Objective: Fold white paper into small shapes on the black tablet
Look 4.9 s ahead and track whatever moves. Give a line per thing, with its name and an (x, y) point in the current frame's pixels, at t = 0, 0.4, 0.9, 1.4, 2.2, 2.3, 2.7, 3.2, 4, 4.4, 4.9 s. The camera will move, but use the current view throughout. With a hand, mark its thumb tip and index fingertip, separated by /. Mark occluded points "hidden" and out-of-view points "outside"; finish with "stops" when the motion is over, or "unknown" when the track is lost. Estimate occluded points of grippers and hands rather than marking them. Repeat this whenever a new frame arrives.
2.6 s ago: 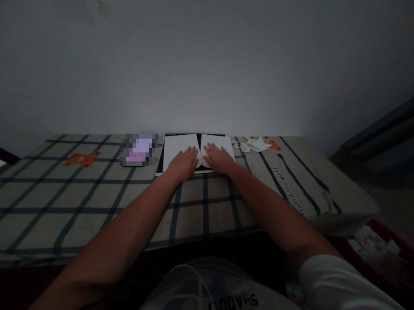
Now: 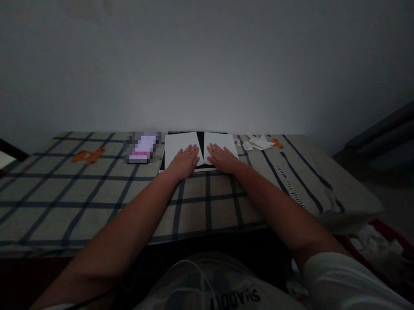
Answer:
white paper sheet: (182, 149) (183, 149) (183, 149) (184, 149) (183, 149) (183, 148) (184, 150) (184, 148) (181, 154) (174, 148) (173, 147)
left hand: (198, 158)/(199, 149) (198, 158)/(198, 149) (197, 159)/(198, 149) (198, 159)/(200, 151) (198, 159)/(199, 152) (198, 159)/(199, 152) (201, 167)/(197, 148) (200, 162)/(199, 158) (194, 165)/(192, 159) (171, 162)/(175, 150) (165, 165)/(170, 147)
right hand: (208, 158)/(207, 148) (209, 159)/(207, 148) (209, 159)/(207, 149) (205, 166)/(204, 153) (207, 171)/(205, 164) (207, 168)/(206, 164) (206, 167)/(204, 162) (207, 167)/(204, 162) (198, 158)/(197, 159) (193, 161)/(195, 159) (192, 169)/(193, 164)

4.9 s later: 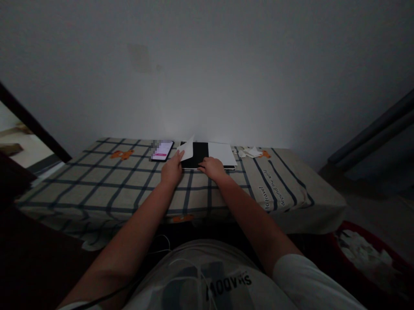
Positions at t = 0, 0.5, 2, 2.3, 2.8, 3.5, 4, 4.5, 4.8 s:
white paper sheet: (186, 151) (178, 142) hidden hidden hidden hidden hidden hidden hidden
white paper sheet: (221, 154) (221, 154) (221, 154) (221, 154) (224, 154) (216, 151) (204, 146) stops
left hand: (179, 163)/(183, 151) (173, 163)/(175, 145) (193, 163)/(195, 157) (191, 166)/(193, 161) (191, 166)/(193, 163) (199, 154)/(198, 157) (197, 143)/(200, 144) (206, 146)/(201, 145) (203, 145)/(199, 145)
right hand: (198, 168)/(199, 166) (200, 163)/(200, 161) (198, 166)/(200, 167) (199, 167)/(201, 168) (208, 166)/(207, 161) (215, 155)/(213, 159) (208, 153)/(207, 153) (214, 149)/(217, 150) (215, 147)/(216, 147)

